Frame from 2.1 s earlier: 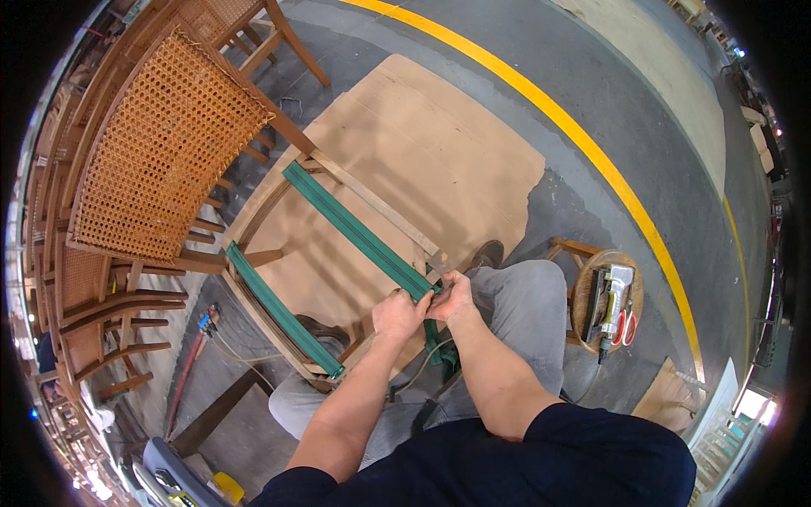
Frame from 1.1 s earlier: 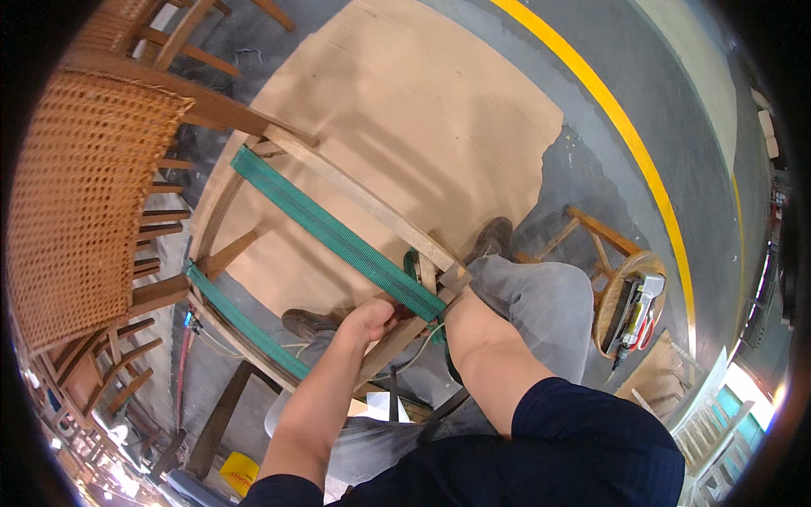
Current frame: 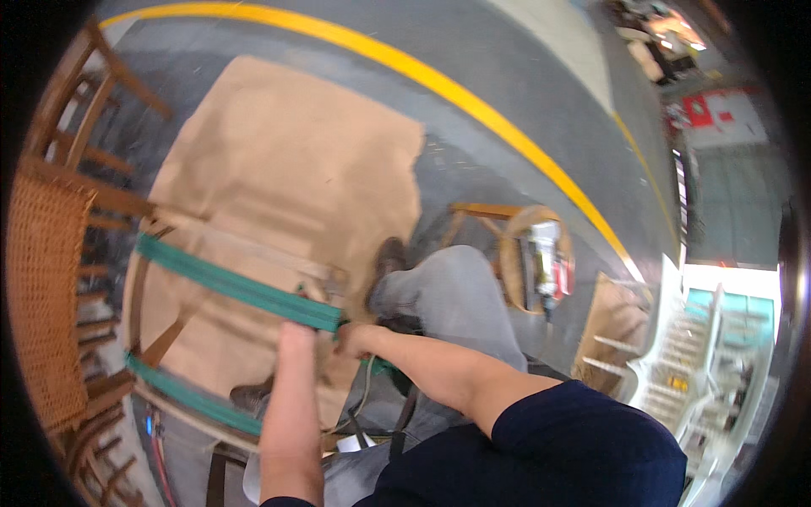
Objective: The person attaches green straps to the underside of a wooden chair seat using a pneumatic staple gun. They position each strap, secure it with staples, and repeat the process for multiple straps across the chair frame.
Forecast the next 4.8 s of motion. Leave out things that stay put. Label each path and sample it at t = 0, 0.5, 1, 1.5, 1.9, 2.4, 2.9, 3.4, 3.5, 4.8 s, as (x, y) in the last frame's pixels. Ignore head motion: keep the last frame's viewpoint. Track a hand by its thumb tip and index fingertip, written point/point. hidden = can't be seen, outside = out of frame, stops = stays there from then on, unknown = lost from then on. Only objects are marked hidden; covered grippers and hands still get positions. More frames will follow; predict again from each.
grey pneumatic staple gun: (542, 260) (546, 251) (499, 234) (367, 271) (362, 285) (357, 299) (429, 269) (401, 284) (384, 280) (417, 264)
green webbing strap: (241, 286) (235, 254) (242, 242) (249, 234) (243, 237) (242, 237) (240, 251) (233, 276) (225, 274) (229, 260)
left hand: (301, 271)/(309, 263) (295, 235)/(310, 225) (295, 241)/(305, 223) (295, 247)/(306, 227) (292, 244)/(302, 229) (289, 234)/(305, 225) (351, 318)/(342, 314) (351, 313)/(360, 300) (303, 305)/(316, 291) (293, 287)/(305, 280)
right hand: (339, 352)/(349, 350) (538, 262)/(548, 255) (488, 262)/(483, 226) (370, 297)/(382, 283) (366, 308)/(357, 282) (365, 323)/(358, 293) (419, 295)/(414, 271) (392, 302)/(395, 288) (377, 297)/(384, 286) (408, 281)/(412, 271)

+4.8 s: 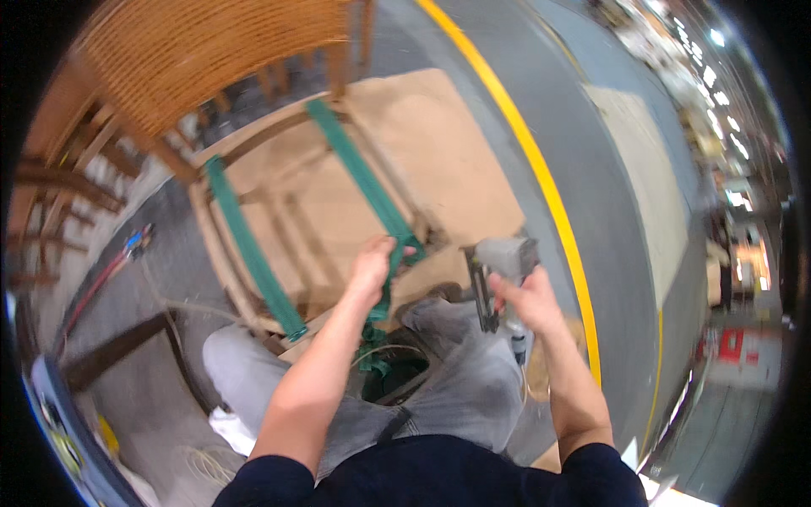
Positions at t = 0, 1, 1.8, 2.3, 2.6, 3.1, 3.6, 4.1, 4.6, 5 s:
grey pneumatic staple gun: (503, 269) (566, 362) stops
red-handled scissors: hidden (561, 372) (468, 295) (448, 292) (591, 332) (568, 369) (564, 382) stops
green webbing strap: (367, 181) (376, 221) (374, 217) (379, 222) stops
green webbing strap: hidden hidden hidden (372, 302) (351, 322) (387, 327) (352, 338) (369, 354) (357, 339) (335, 291)
left hand: (389, 237)/(398, 241) (377, 306)/(372, 304) (397, 272)/(399, 283) (369, 256)/(374, 265) (339, 306)/(342, 299) (374, 318)/(370, 314) (328, 330)/(332, 313) (350, 334)/(356, 340) (338, 313)/(336, 315) (293, 232)/(288, 224)
right hand: (488, 278)/(490, 277) (547, 362)/(558, 355) (475, 307)/(471, 281) (456, 294)/(453, 278) (575, 329)/(589, 320) (561, 363)/(572, 351) (379, 368)/(377, 364) (369, 327)/(364, 313) (353, 306)/(348, 297) (306, 219)/(305, 215)

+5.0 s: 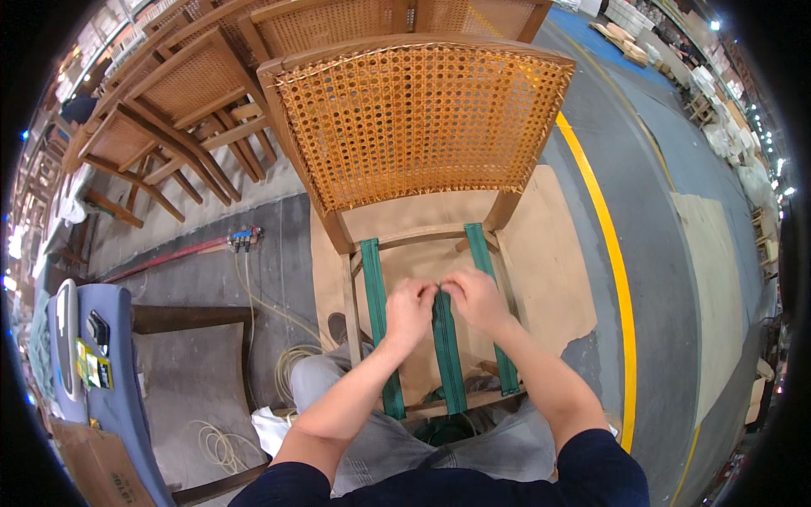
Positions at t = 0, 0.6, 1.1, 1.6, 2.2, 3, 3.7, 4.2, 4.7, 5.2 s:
grey pneumatic staple gun: (599, 456) (599, 456) (599, 456) (593, 446) (576, 315) (443, 235) (438, 233) (435, 235) (441, 236) (592, 318)
green webbing strap: (447, 349) (441, 326) (443, 335) (433, 330) (446, 324) (446, 329) (449, 322) (449, 322) stops
left hand: (430, 292)/(428, 284) (433, 259)/(426, 234) (430, 258)/(429, 234) (425, 252)/(424, 227) (434, 259)/(431, 234) (438, 265)/(433, 240) (432, 256)/(427, 258) (434, 257)/(432, 261) (437, 256)/(437, 259) (447, 285)/(459, 295)
right hand: (446, 286)/(445, 282) (429, 231)/(433, 229) (628, 398)/(626, 399) (589, 452)/(596, 447) (582, 317)/(585, 310) (437, 236)/(444, 245) (432, 235)/(441, 245) (429, 237)/(440, 251) (435, 235)/(444, 248) (580, 308)/(583, 310)

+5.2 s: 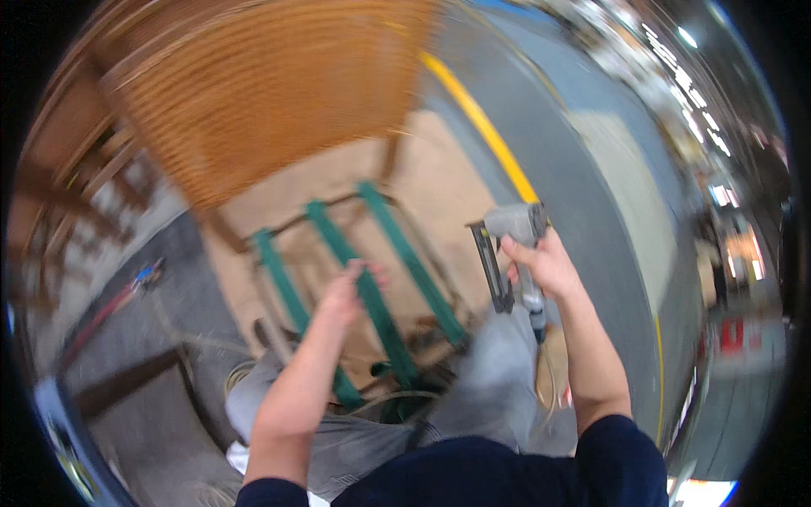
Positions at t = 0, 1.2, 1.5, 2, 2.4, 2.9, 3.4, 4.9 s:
grey pneumatic staple gun: (513, 241) (562, 356) stops
green webbing strap: (370, 294) (342, 272) (339, 264) (332, 263) (335, 263) (332, 259) (330, 273) (317, 284)
left hand: (348, 255)/(363, 261) (378, 327)/(391, 326) (408, 355)/(419, 359) (398, 344)/(366, 352) (395, 345)/(367, 354) (396, 344)/(368, 352) (400, 354)/(373, 353) (388, 335)/(387, 345)
right hand: (495, 235)/(499, 235) (493, 312)/(488, 304) (383, 345)/(386, 355) (386, 352)/(396, 354) (403, 336)/(404, 348) (387, 313)/(378, 319) (374, 324)/(374, 333) (340, 307)/(335, 319)

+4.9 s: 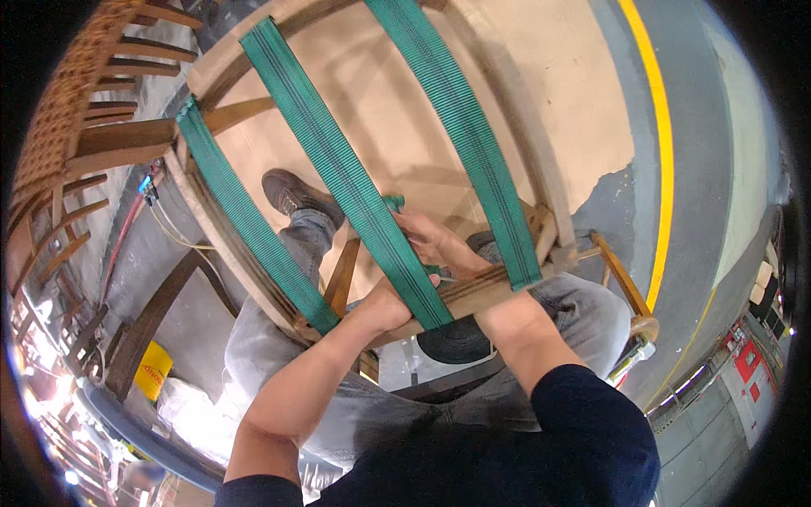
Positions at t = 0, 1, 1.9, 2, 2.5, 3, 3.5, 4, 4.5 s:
grey pneumatic staple gun: (630, 359) (647, 371) (524, 329) (524, 324) (499, 338) (601, 391) (552, 362) (517, 331) (508, 357)
green webbing strap: (345, 177) (378, 146) (395, 128) (393, 124) (395, 126) (368, 137) (372, 173) (369, 139) (370, 141)
left hand: (440, 277)/(436, 281) (461, 240)/(455, 255) (483, 241)/(473, 245) (483, 239)/(474, 243) (483, 244)/(477, 249) (469, 301)/(459, 271) (442, 271)/(460, 288) (444, 221)/(464, 232) (432, 217)/(449, 229)
right hand: (379, 211)/(372, 224) (640, 361)/(654, 348) (494, 321)/(514, 322) (494, 320)/(513, 319) (482, 334)/(498, 326) (584, 366)/(586, 357) (525, 344)/(534, 337) (491, 317)/(501, 309) (490, 339)/(502, 327)

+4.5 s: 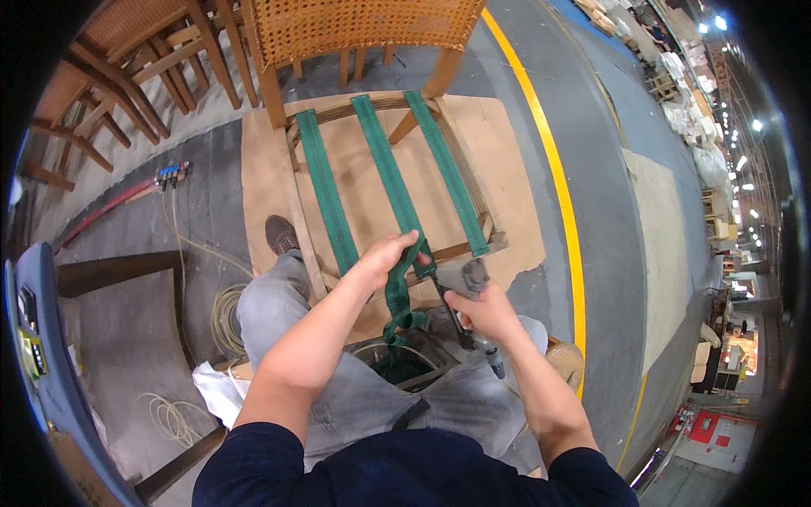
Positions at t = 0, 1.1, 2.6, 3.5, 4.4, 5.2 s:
grey pneumatic staple gun: (465, 286) (570, 378) stops
red-handled scissors: (554, 409) (554, 409) (519, 308) (570, 416) stops
green webbing strap: (393, 180) (394, 217) (406, 233) stops
green webbing strap: hidden hidden (404, 307) (438, 347) (390, 340) (395, 320)
left hand: (414, 230)/(419, 246) (394, 308)/(382, 314) (410, 273)/(417, 275) (423, 278)/(435, 268) (374, 272)/(391, 272) (383, 283)/(395, 268)
right hand: (449, 297)/(455, 298) (549, 396)/(559, 389) (495, 315)/(504, 295) (420, 356)/(413, 335) (404, 393)/(393, 389) (426, 318)/(415, 295)

